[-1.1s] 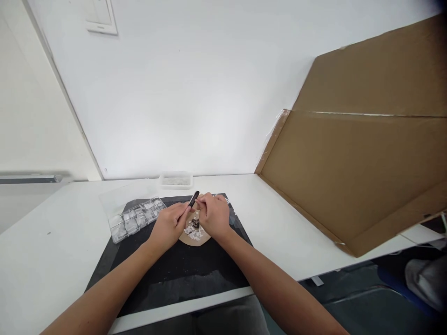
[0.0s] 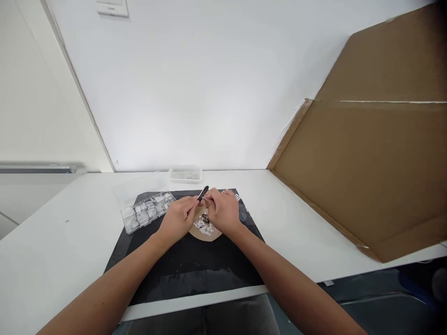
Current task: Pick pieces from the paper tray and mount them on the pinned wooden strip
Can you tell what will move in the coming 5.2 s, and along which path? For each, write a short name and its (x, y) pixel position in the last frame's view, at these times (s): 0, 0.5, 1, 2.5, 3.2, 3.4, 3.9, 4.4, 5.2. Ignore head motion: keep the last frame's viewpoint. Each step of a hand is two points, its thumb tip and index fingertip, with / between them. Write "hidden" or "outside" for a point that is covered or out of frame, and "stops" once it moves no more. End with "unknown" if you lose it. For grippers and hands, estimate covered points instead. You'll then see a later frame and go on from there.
black nail file: (200, 196) (202, 193) (205, 192) (201, 193) (202, 197) (201, 196) (200, 194) (213, 206) (210, 206)
clear artificial nail tip: (205, 197) (207, 193) (211, 188) (212, 191) (213, 190) (213, 191) (210, 191) (217, 185) hidden
left hand: (199, 200)/(205, 203) (197, 203)/(204, 194) (197, 207)/(206, 193) (198, 201)/(204, 198) (200, 203)/(206, 200) (199, 203)/(204, 199) (196, 202)/(203, 195) (205, 215)/(212, 203) (203, 214)/(212, 204)
right hand: (209, 193)/(209, 199) (211, 191)/(212, 199) (212, 191)/(214, 199) (214, 190)/(217, 196) (213, 189)/(214, 196) (213, 190)/(212, 192) (212, 192)/(207, 190) (221, 183)/(216, 182) (169, 202)/(166, 207)

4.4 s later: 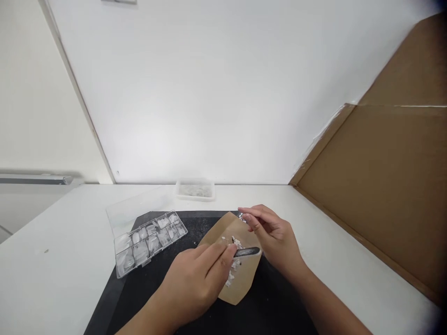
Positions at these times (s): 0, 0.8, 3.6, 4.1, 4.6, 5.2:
black nail file: (239, 253) (243, 257) (204, 236) stops
wooden strip with metal pins: hidden (8, 329) hidden hidden hidden (221, 291)
clear artificial nail tip: (242, 217) hidden (168, 299) (167, 297) (216, 260) (253, 224)
right hand: (247, 214)/(238, 209) (174, 231)/(171, 238) (210, 293)/(198, 295) (172, 292)/(171, 287) (215, 259)/(217, 261) (252, 225)/(247, 219)

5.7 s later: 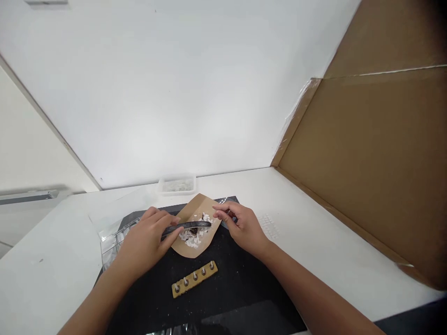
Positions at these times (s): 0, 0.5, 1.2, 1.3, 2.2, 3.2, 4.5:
black nail file: (186, 225) (188, 225) (186, 215) (185, 217) (192, 230) (195, 227) (186, 228)
clear artificial nail tip: (215, 212) (214, 215) (212, 216) (211, 216) (200, 222) (201, 220) (189, 222)
left hand: (179, 230)/(179, 227) (189, 227)/(188, 221) (185, 219)/(191, 222) (186, 221)/(193, 220) (193, 230)/(198, 239) (194, 232)/(200, 238) (185, 230)/(193, 238)
right hand: (218, 211)/(213, 209) (216, 213)/(217, 218) (214, 214)/(213, 218) (213, 215)/(213, 221) (205, 224)/(204, 225) (206, 218)/(207, 225) (197, 215)/(202, 226)

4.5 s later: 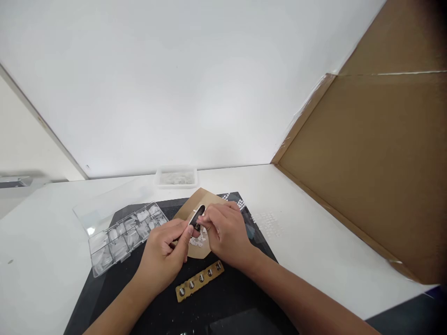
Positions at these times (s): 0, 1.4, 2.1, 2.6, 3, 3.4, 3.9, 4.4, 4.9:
black nail file: (191, 224) (195, 222) (194, 217) stops
clear artificial nail tip: (198, 220) (199, 219) (196, 220) (198, 216) (200, 212) (201, 213) (201, 213) (202, 212) (199, 217)
left hand: (194, 228)/(201, 236) (194, 232)/(204, 227) (191, 232)/(198, 215) (192, 232)/(200, 216) (192, 231)/(198, 218) (192, 230)/(198, 217) (194, 226)/(195, 209) (195, 227)/(196, 207) (193, 228)/(198, 218)

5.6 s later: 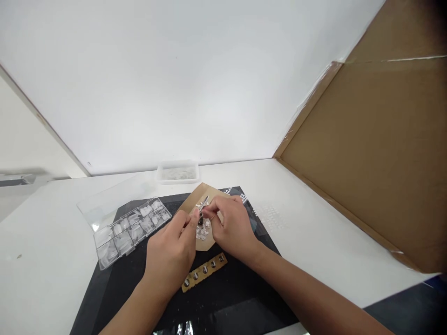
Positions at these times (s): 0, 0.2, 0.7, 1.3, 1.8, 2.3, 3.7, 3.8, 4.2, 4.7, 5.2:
black nail file: (200, 209) (200, 208) (178, 203) (177, 209) (152, 259) hidden (107, 280) stops
clear artificial nail tip: (203, 210) (203, 208) (205, 210) (208, 213) (205, 217) (200, 222) (193, 241) (192, 241) (194, 246) (187, 277) (185, 285)
left hand: (192, 222)/(199, 212) (192, 222)/(200, 212) (177, 209)/(178, 198) (176, 216)/(177, 203) (150, 260)/(158, 252) (182, 229)/(189, 225) (194, 242)/(194, 238) (194, 242)/(192, 241) (194, 246)/(188, 250) (165, 220)/(168, 229) (166, 221)/(169, 230)
right hand: (206, 209)/(209, 218) (206, 209)/(208, 217) (207, 208)/(210, 213) (208, 210)/(211, 213) (207, 214)/(211, 219) (205, 220)/(214, 225) (187, 252)/(197, 240) (187, 258)/(195, 241) (188, 267)/(195, 248) (185, 292)/(189, 273) (180, 303)/(184, 284)

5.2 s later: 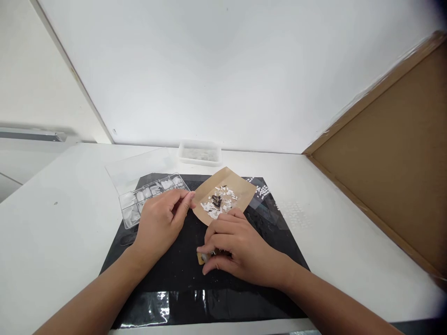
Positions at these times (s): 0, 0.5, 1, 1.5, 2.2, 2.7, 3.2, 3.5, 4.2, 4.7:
left hand: (192, 195)/(192, 204) (193, 196)/(193, 205) (196, 200)/(195, 207) (198, 205)/(198, 208) (200, 213)/(201, 215) (195, 243)/(203, 246) (203, 253)/(204, 265) (202, 253)/(202, 268) (200, 254)/(203, 261) (201, 264)/(203, 258)
right hand: (199, 272)/(204, 256) (199, 272)/(204, 255) (200, 271)/(205, 253) (203, 273)/(204, 251) (205, 259)/(216, 259) (206, 258)/(216, 265) (206, 262)/(220, 274) (205, 266)/(219, 279) (206, 261)/(218, 270) (204, 273)/(214, 262)

